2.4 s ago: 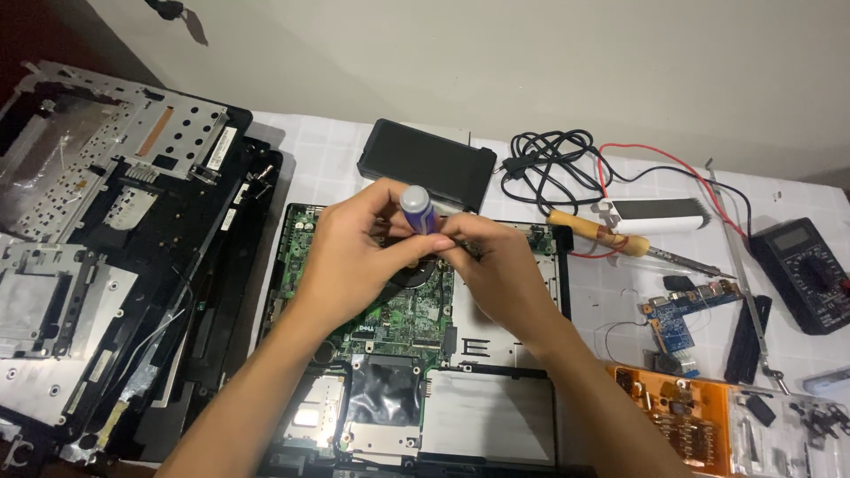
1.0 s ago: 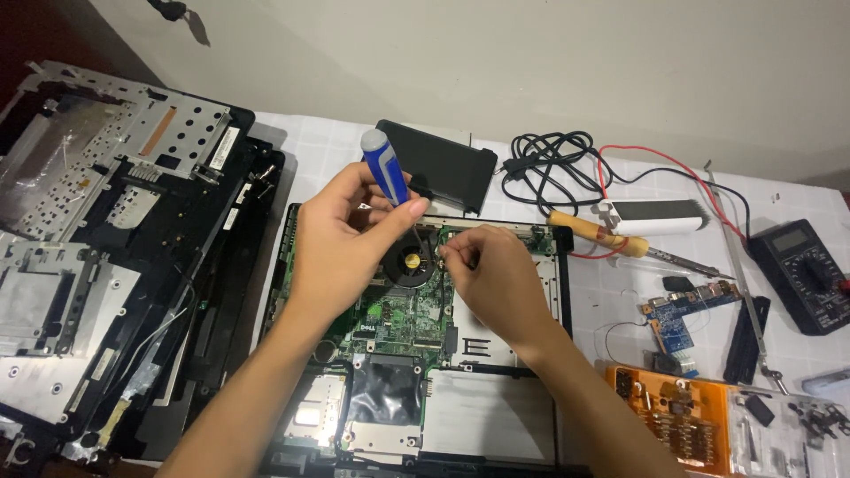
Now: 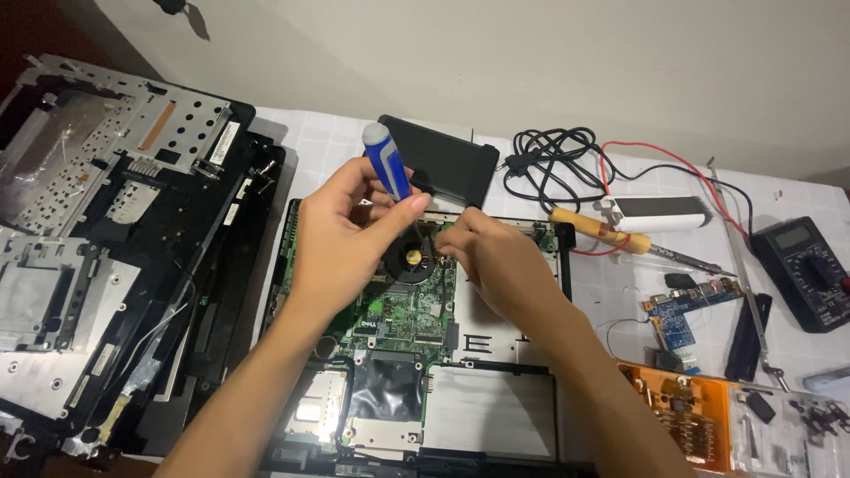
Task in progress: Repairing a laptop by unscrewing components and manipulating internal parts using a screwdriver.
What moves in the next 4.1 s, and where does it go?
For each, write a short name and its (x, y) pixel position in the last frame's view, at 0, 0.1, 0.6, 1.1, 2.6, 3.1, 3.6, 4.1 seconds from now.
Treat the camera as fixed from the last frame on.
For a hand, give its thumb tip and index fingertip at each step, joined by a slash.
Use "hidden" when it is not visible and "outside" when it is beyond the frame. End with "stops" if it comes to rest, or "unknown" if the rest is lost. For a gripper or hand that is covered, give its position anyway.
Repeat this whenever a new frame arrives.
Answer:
blue and grey screwdriver: (392, 173) (393, 173) (393, 172) (385, 176) (406, 208) (382, 186) stops
left hand: (421, 203)/(406, 181) (420, 204)/(406, 182) (421, 202)/(408, 181) (420, 197)/(404, 173) (431, 227)/(429, 210) (409, 203)/(402, 187) stops
right hand: (449, 249)/(450, 253) (447, 250)/(451, 256) (446, 246)/(448, 252) (468, 229)/(463, 227) (452, 255)/(447, 253) (458, 261)/(449, 257) (459, 263)/(449, 265) (447, 287)/(450, 288)

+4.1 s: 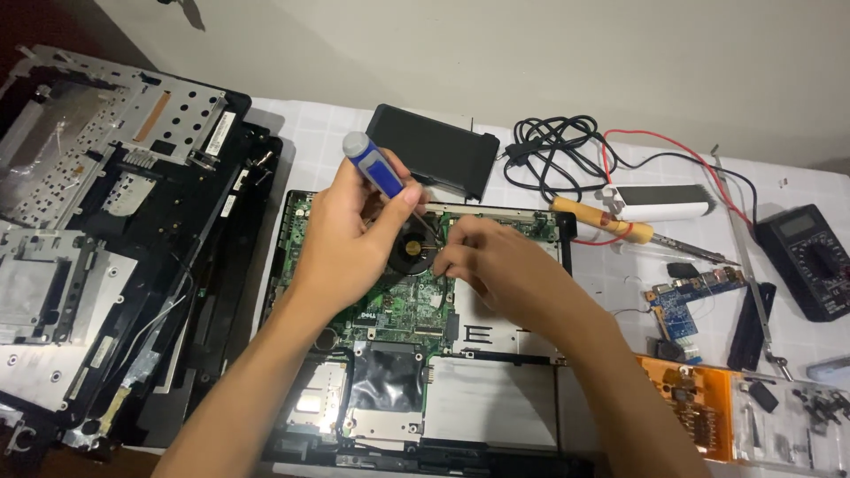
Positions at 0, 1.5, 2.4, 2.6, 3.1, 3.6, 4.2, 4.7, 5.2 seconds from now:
blue and grey screwdriver: (382, 174) (381, 174) (394, 165) (405, 171) (446, 244) (448, 247) (458, 262) (442, 241) (442, 241)
small green circuit board with cable: hidden hidden (527, 233) (643, 225) (626, 277) (588, 292) (527, 259) (524, 268) (525, 271)
left hand: (411, 192)/(404, 177) (409, 193)/(399, 176) (411, 190)/(407, 180) (421, 198)/(416, 180) (449, 269)/(455, 258) (451, 264)/(456, 255) (469, 291)/(469, 276) (467, 275)/(465, 255) (474, 276)/(460, 262)
right hand: (448, 278)/(451, 279) (426, 321)/(437, 293) (537, 252)/(508, 224) (691, 224)/(605, 211) (680, 275)/(615, 271) (624, 297)/(594, 280) (561, 262)/(552, 266) (553, 268)/(543, 271) (555, 279)/(542, 279)

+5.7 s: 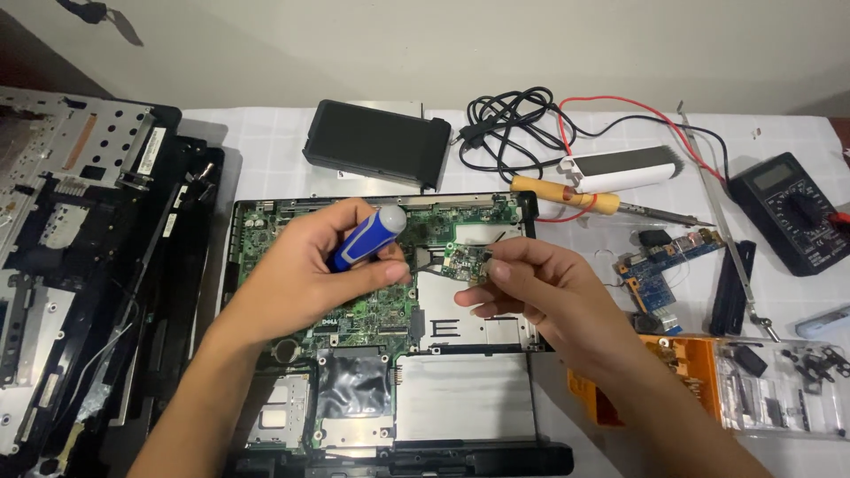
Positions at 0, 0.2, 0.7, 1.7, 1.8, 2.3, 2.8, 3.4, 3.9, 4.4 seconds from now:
blue and grey screwdriver: (364, 239) (358, 231) (358, 230) outside outside (216, 201) (210, 208) (224, 201) (254, 204) (250, 201)
small green circuit board with cable: (466, 262) (460, 248) (447, 250) (43, 249) (28, 246) stops
left hand: (404, 275)/(392, 257) (397, 261)/(388, 252) (393, 255)/(373, 252) outside outside (271, 198)/(281, 221) (255, 202)/(271, 225) (312, 212)/(297, 206) (313, 226)/(299, 231) (312, 239)/(288, 227)
right hand: (496, 268)/(484, 262) (500, 261)/(479, 253) (501, 244)/(476, 245) (467, 267)/(455, 271) (466, 265)/(454, 271) (456, 270)/(438, 272) (375, 269)/(370, 253) (170, 246)/(160, 160) (181, 233)/(186, 169) (189, 223)/(194, 175)

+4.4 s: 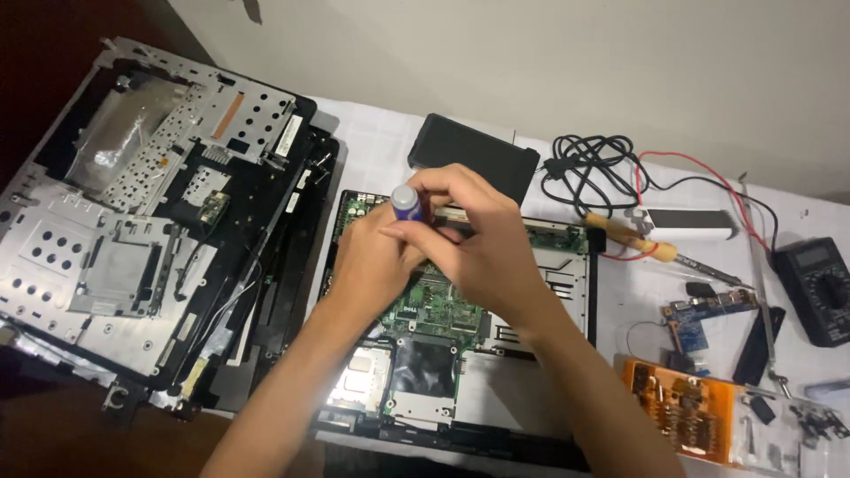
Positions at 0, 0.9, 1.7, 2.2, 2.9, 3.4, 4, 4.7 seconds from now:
blue and grey screwdriver: (408, 208) (426, 194) (423, 202) (428, 216) (435, 213) (434, 219) (434, 214) (429, 222)
left hand: (430, 242)/(412, 229) (425, 239)/(425, 234) (420, 250)/(419, 242) (434, 249)/(421, 250) (435, 247)/(439, 201) (434, 246)/(439, 222) (432, 240)/(431, 213) (441, 249)/(428, 220)
right hand: (388, 227)/(403, 192) (422, 205)/(422, 167) (421, 207)/(411, 169) (409, 236)/(425, 206) (437, 208)/(426, 167) (436, 223)/(419, 188) (437, 215)/(424, 188) (422, 227)/(409, 194)

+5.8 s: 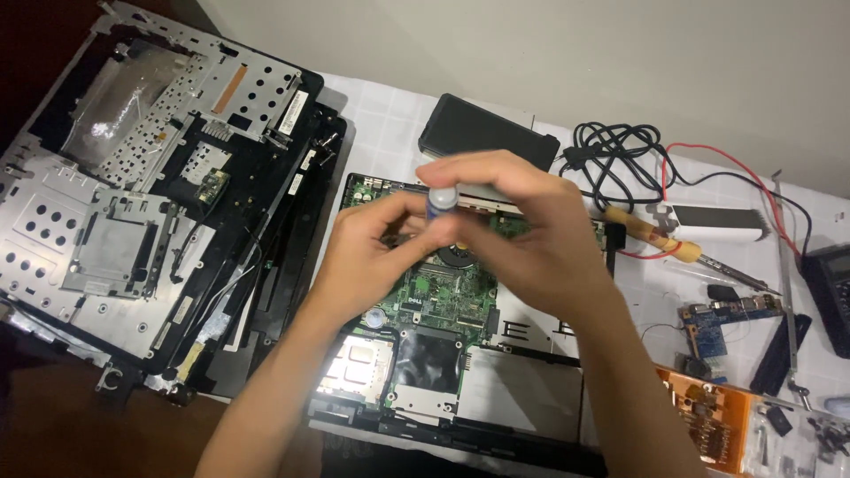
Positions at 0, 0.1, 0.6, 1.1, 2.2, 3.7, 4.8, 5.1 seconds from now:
blue and grey screwdriver: (441, 207) (440, 208) (433, 205) (452, 209) (451, 225) (490, 282) stops
left hand: (450, 230)/(442, 231) (453, 241)/(423, 232) (448, 235)/(421, 217) (464, 241)/(453, 217) (442, 244)/(453, 223) (466, 296)/(467, 268) stops
right hand: (438, 220)/(430, 183) (422, 224)/(419, 189) (421, 216)/(405, 184) (445, 215)/(428, 166) (509, 265)/(510, 263) (508, 244)/(499, 243) (586, 248)/(590, 237) (583, 234)/(587, 234)

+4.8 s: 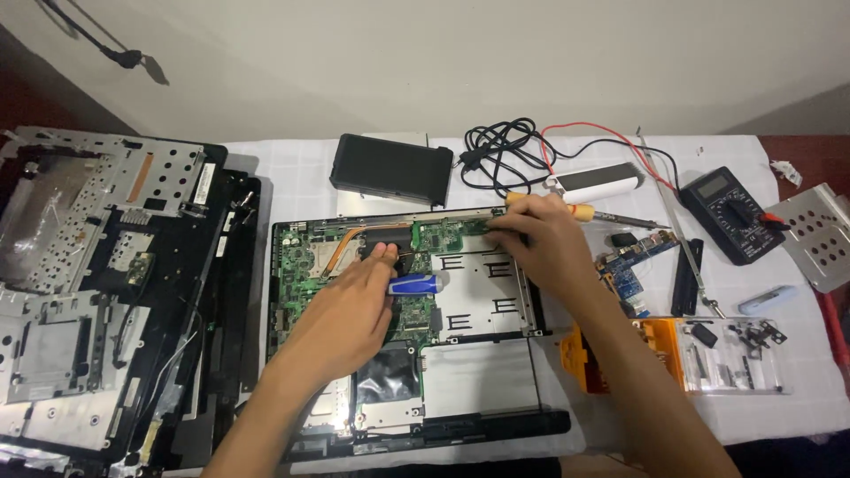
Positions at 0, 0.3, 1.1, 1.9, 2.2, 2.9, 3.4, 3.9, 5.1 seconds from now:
blue and grey screwdriver: (413, 284) (414, 285) (418, 283) (282, 207) (293, 205) (325, 203) (339, 187) stops
left hand: (385, 308)/(394, 276) (388, 305)/(394, 281) (389, 303)/(397, 281) (313, 221)/(313, 187) (317, 221)/(324, 192) (351, 222)/(322, 162) (372, 198)/(329, 167) (334, 207)/(333, 162) (347, 218)/(339, 184)
right hand: (491, 235)/(491, 224) (484, 223)/(488, 223) (486, 214)/(491, 217) (366, 239)/(358, 224) (365, 248)/(357, 233) (355, 237)/(358, 239) (351, 237)/(353, 229) (353, 229)/(354, 228) (347, 226)/(351, 234)

